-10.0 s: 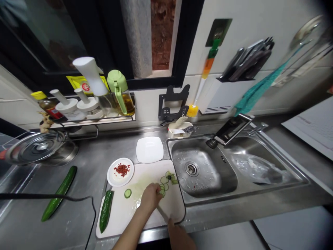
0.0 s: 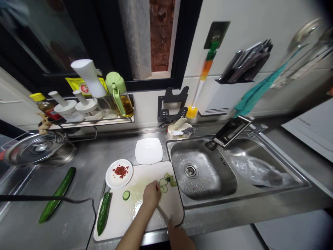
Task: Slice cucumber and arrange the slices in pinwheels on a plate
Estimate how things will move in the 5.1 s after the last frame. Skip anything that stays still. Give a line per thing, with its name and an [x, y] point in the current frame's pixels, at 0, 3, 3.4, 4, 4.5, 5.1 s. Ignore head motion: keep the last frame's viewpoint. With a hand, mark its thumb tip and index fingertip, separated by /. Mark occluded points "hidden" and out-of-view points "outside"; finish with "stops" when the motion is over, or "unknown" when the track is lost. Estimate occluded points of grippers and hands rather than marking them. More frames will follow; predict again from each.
kitchen knife with black handle: hidden hidden [156, 213] [155, 213] [170, 188] [167, 184]
thin cucumber slice: [161, 190] [128, 193] stops
left hand: [156, 191]/[159, 189] [124, 195]/[126, 198] [121, 195]/[123, 197] [121, 195]/[125, 195] stops

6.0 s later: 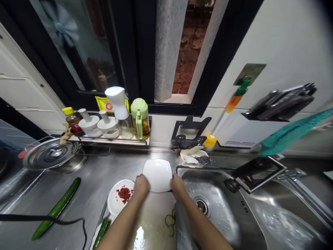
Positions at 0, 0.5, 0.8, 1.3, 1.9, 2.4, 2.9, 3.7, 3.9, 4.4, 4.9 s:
white square plate: [157, 175] [157, 175] [158, 176] [154, 221] [152, 234] stops
thin cucumber slice: [126, 226] [126, 226] [126, 226] [126, 226] [126, 226] [126, 226] [126, 226] [126, 226] [126, 226] [126, 225] [141, 230]
left hand: [144, 181]/[143, 178] [142, 183]/[142, 177] [141, 180]/[143, 178] [132, 226]/[137, 221] [130, 238]/[133, 234] [129, 237]/[132, 233] [129, 238]/[132, 235] [120, 230]/[124, 228] [120, 230]/[124, 230] [120, 229]/[124, 230] [137, 231]/[137, 234]
right hand: [170, 178]/[172, 177] [169, 177]/[171, 177] [175, 181]/[173, 178] [178, 226]/[173, 219] [177, 236]/[173, 232] unknown

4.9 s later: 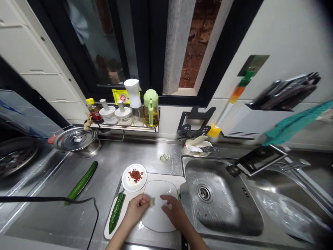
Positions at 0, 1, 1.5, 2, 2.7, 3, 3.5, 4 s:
thin cucumber slice: [151, 202] [160, 205] [161, 194] [161, 188] [162, 189] [160, 189] [161, 188] [161, 187]
left hand: [149, 201]/[148, 204] [158, 200]/[160, 202] [159, 192]/[160, 191] [158, 185]/[160, 187] stops
right hand: [166, 207]/[162, 198] [164, 207]/[163, 208] [164, 200]/[163, 200] [167, 191]/[166, 189] [167, 196]/[163, 194] [167, 201]/[161, 193] stops

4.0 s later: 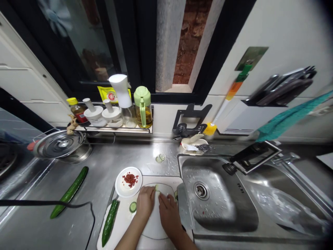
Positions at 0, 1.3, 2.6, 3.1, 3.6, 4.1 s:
thin cucumber slice: [133, 207] [133, 206] [153, 212] [154, 207] [157, 194] [158, 192]
left hand: [152, 189]/[155, 189] [130, 209]/[132, 204] [152, 205]/[151, 213] [155, 206]/[153, 203] [154, 194]/[153, 195] [153, 191]/[153, 190]
right hand: [164, 205]/[158, 196] [167, 222]/[160, 217] [157, 208]/[155, 211] [161, 208]/[159, 210] [163, 191]/[161, 193] [162, 186]/[160, 188]

